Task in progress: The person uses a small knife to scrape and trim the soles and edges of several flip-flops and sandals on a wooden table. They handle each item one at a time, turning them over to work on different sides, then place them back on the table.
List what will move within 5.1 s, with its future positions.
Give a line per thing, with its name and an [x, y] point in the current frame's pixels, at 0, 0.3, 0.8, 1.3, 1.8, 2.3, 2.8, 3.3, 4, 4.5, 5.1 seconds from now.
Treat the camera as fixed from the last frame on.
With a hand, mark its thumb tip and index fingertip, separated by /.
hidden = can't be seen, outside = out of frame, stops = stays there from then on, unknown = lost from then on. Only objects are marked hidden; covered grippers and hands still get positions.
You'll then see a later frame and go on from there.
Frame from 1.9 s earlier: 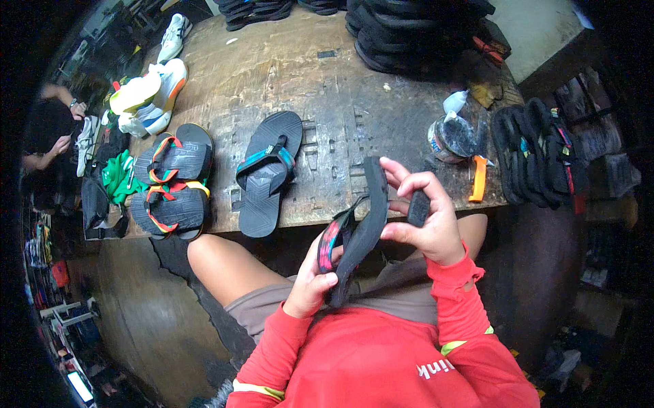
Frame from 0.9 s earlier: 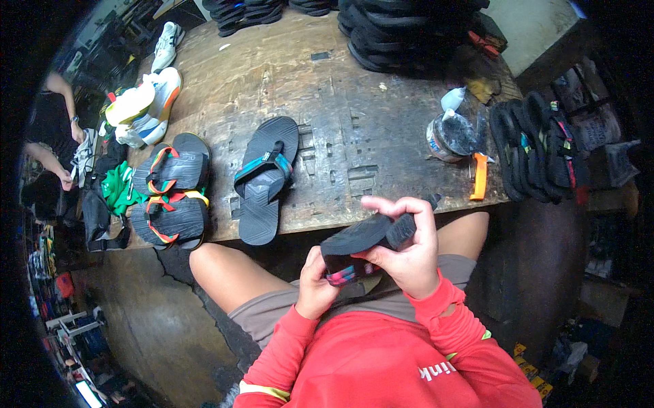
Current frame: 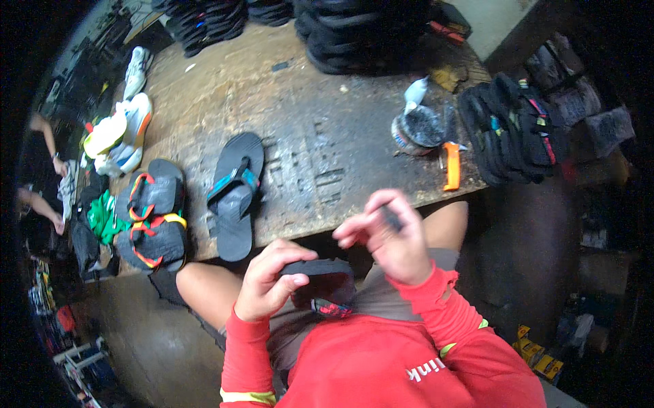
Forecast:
small knife with black wrapped handle: [389, 218] [461, 124] [449, 107] [443, 106] [456, 108] [434, 177] [430, 168] [445, 104] [438, 106] [433, 163] [343, 262]
black flip-flop with pink patterned strap: [320, 286] [291, 285] [288, 294] [287, 292] [288, 296] [294, 293] [295, 289] [294, 289] [293, 289] [292, 289] [299, 297]
left hand: [310, 281]/[311, 256] [259, 258]/[265, 243] [262, 266]/[262, 252] [264, 272]/[268, 259] [278, 283]/[275, 265] [283, 280]/[281, 259] [281, 276]/[276, 254] [281, 274]/[275, 254] [279, 273]/[273, 254] [282, 275]/[282, 253] [295, 284]/[296, 264]
right hand: [389, 217]/[373, 201] [474, 118]/[450, 110] [431, 105]/[428, 103] [425, 103]/[421, 102] [437, 105]/[434, 101] [405, 174]/[400, 155] [413, 160]/[416, 150] [422, 104]/[422, 99] [418, 107]/[418, 103] [408, 169]/[403, 152] [313, 280]/[308, 260]

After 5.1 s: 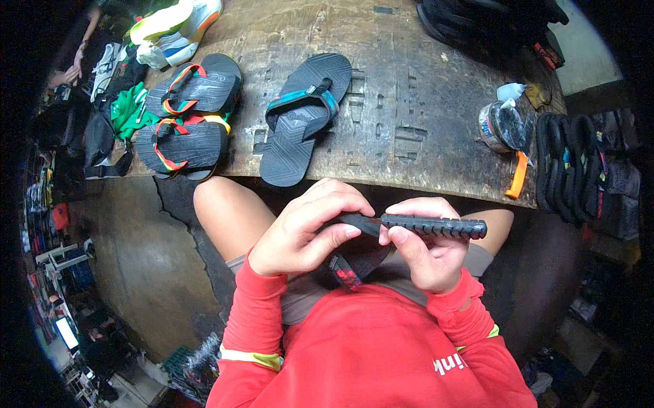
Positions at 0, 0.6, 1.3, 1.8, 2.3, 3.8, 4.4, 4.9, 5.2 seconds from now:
small knife with black wrapped handle: [429, 226] [423, 230] [461, 220] [430, 217] [412, 228] [446, 254] [446, 220] [449, 183] [485, 165]
black flip-flop with pink patterned strap: [356, 250] [353, 251] [356, 258] [360, 264] [353, 255] [362, 222] [405, 159] [383, 123] [383, 123]
black flip-flop with teal strap: [302, 117] [302, 117] [302, 117] [302, 117] [302, 117] [302, 117] [302, 117] [317, 132] [396, 196]
left hand: [356, 234]/[364, 211] [356, 234]/[364, 214] [357, 240]/[361, 223] [361, 253]/[369, 235] [355, 255]/[369, 216] [324, 202]/[284, 153] [348, 203]/[344, 151] [299, 184]/[307, 166] [328, 232]/[366, 224]
right hand: [385, 236]/[389, 211] [380, 237]/[383, 215] [433, 205]/[427, 177] [386, 229]/[400, 196] [372, 233]/[384, 208] [423, 288]/[438, 248] [400, 230]/[446, 199] [410, 177]/[440, 167] [450, 171]/[477, 139]

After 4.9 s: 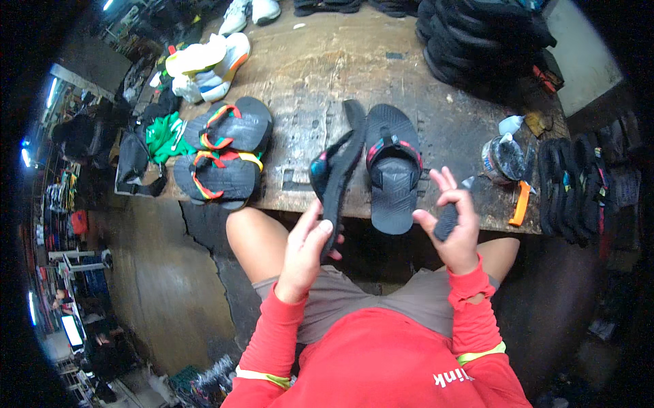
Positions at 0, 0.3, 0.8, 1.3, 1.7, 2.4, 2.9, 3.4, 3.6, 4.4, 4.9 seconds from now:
small knife with black wrapped handle: [450, 216] [479, 198] [474, 213] [472, 219] [482, 239] [437, 268] [433, 270] [543, 189] [540, 164] [528, 150] [528, 149]
black flip-flop with teal strap: [338, 173] [402, 228] [403, 231] [411, 242] [407, 247] [377, 219] [375, 217] [368, 233] [369, 229] stops
left hand: [323, 218]/[329, 202] [346, 256]/[379, 253] [355, 274]/[370, 253] [360, 291]/[369, 259] [313, 260]/[336, 229] [400, 269]/[357, 200] [393, 258]/[362, 197] [373, 269]/[340, 211] [374, 265]/[344, 209] [379, 265]/[348, 211] [380, 266]/[350, 211]
right hand: [416, 212]/[442, 202] [447, 206]/[472, 175] [437, 226]/[464, 188] [448, 233]/[460, 201] [461, 259]/[474, 217] [388, 288]/[415, 240] [379, 291]/[409, 243] [567, 197]/[545, 166] [528, 155]/[529, 145] [512, 142]/[513, 134] [513, 142]/[514, 133]

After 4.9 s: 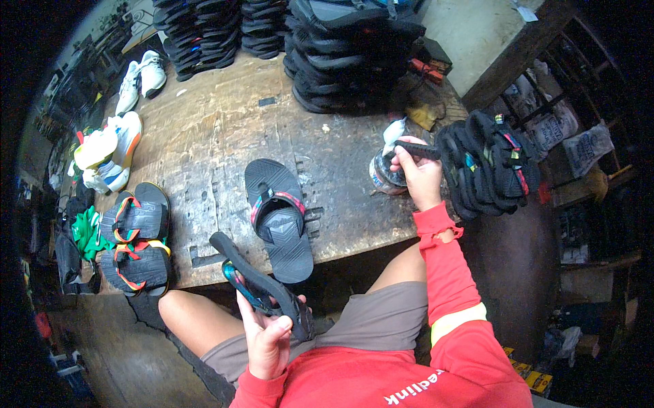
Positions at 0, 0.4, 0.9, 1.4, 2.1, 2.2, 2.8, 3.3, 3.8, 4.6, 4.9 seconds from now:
small knife with black wrapped handle: [416, 150] [414, 150] [440, 197] [362, 322] [371, 311] [360, 305] [351, 301] [372, 320] [371, 307] [316, 228] [354, 251]
black flip-flop with pink patterned strap: [278, 218] [278, 218] [278, 218] [278, 218] [278, 218] [278, 218] [278, 218] [278, 218] [278, 218] [278, 218] [255, 253]
black flip-flop with teal strap: [262, 286] [263, 285] [268, 279] [271, 271] [273, 271] [272, 271] [274, 270] [269, 303] [230, 300] [220, 217] [210, 241]
left hand: [286, 320]/[250, 274] [289, 319]/[250, 274] [304, 309]/[251, 269] [312, 296]/[255, 265] [314, 295]/[256, 267] [312, 293]/[253, 265] [246, 288]/[246, 272] [219, 294]/[218, 283] [266, 312]/[193, 269] [279, 230]/[246, 223] [247, 260]/[234, 251]
right hand: [397, 149]/[397, 140] [397, 150]/[398, 140] [417, 189]/[421, 172] [331, 310]/[335, 291] [347, 297]/[343, 274] [332, 299]/[330, 273] [337, 291]/[332, 270] [352, 317]/[349, 297] [348, 305]/[336, 281] [297, 228]/[307, 217] [329, 248]/[333, 241]

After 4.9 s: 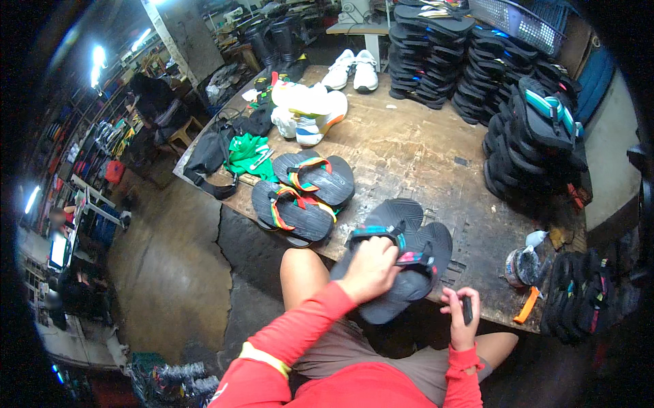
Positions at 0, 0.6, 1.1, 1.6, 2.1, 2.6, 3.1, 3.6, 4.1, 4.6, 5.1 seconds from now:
small knife with black wrapped handle: [467, 309] [471, 331] [474, 334] [481, 326] [580, 134] [605, 233] [602, 301] [582, 301] [423, 293] [490, 293] [488, 286]
black flip-flop with pink patterned strap: [417, 267] [286, 176] [280, 182] stops
black flip-flop with teal strap: [378, 237] [314, 200] [314, 197] [311, 202] stops
black flip-flop with multicolored floral strap: hidden hidden hidden hidden hidden [594, 276] [594, 276] [541, 274] [433, 250] [434, 306] [432, 295]
black flip-flop with red floral strap: [598, 296] [598, 296] [598, 296] [598, 296] [598, 296] [598, 296] [598, 296] [527, 321] [400, 218] stops
left hand: [396, 268]/[394, 256] [282, 190]/[300, 184] [299, 250]/[320, 221] [253, 209]/[249, 205] [231, 238]/[234, 235] [240, 274]/[243, 271] [297, 271]/[302, 262] [343, 299]/[346, 284] [398, 289]/[393, 267] [418, 332]/[431, 307] [410, 312]/[421, 306]
right hand: [453, 297]/[458, 294] [462, 317]/[462, 314] [461, 321]/[463, 315] [473, 310]/[468, 305] [569, 120]/[575, 125] [601, 245]/[604, 249] [598, 298]/[603, 285] [554, 313]/[563, 309] [419, 277]/[426, 285] [474, 290]/[484, 283] [469, 281]/[482, 271]

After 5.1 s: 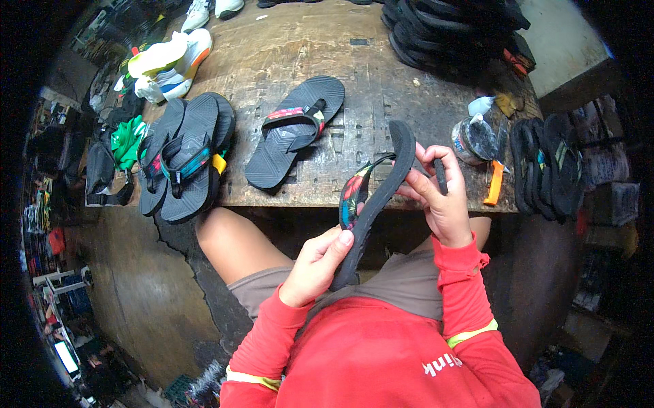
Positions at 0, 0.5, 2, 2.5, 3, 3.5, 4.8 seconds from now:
small knife with black wrapped handle: [440, 175] [440, 194] [424, 241] [417, 239] [436, 212] [421, 197] [452, 201]
black flip-flop with multicolored floral strap: [374, 202] [371, 210] [343, 199] [370, 171] [391, 143] [379, 134] [404, 137]
black flip-flop with red floral strap: [293, 131] [293, 131] [293, 131] [293, 131] [300, 152] [281, 191] [383, 231]
left hand: [349, 237]/[363, 223] [352, 257]/[351, 214] [363, 215]/[257, 119] [330, 201]/[322, 159] [306, 203]/[279, 168] [274, 220]/[291, 211] [330, 274]/[338, 235]
right hand: [410, 175]/[425, 157] [401, 207]/[422, 175] [400, 255]/[412, 229] [374, 258]/[405, 219] [407, 202]/[428, 197] [385, 190]/[416, 175] [423, 217]/[437, 184]

